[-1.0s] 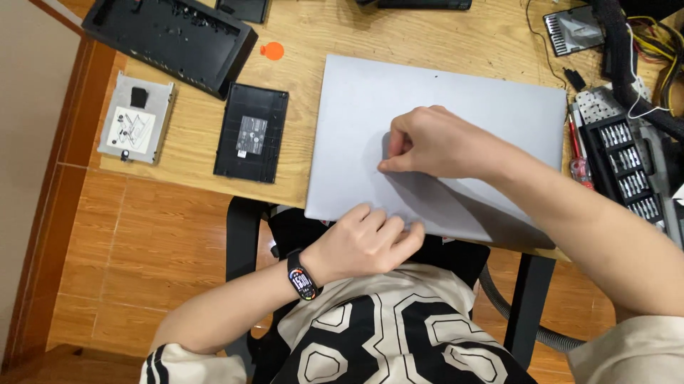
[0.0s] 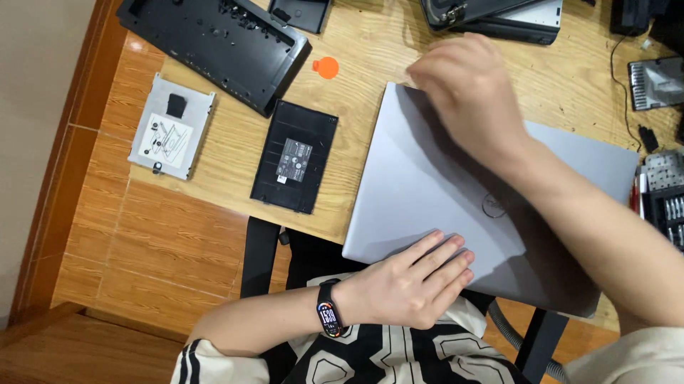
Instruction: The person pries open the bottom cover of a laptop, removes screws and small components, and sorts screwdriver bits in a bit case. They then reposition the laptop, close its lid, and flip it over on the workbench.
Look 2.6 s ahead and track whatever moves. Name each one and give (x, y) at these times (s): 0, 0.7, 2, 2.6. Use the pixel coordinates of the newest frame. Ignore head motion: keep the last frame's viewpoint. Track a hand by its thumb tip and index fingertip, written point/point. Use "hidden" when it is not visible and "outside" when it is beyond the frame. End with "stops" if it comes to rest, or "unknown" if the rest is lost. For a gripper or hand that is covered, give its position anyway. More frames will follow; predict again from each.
right hand: (414, 96)/(414, 90) (490, 108)/(488, 104) (485, 128)/(480, 123) (482, 128)/(479, 122)

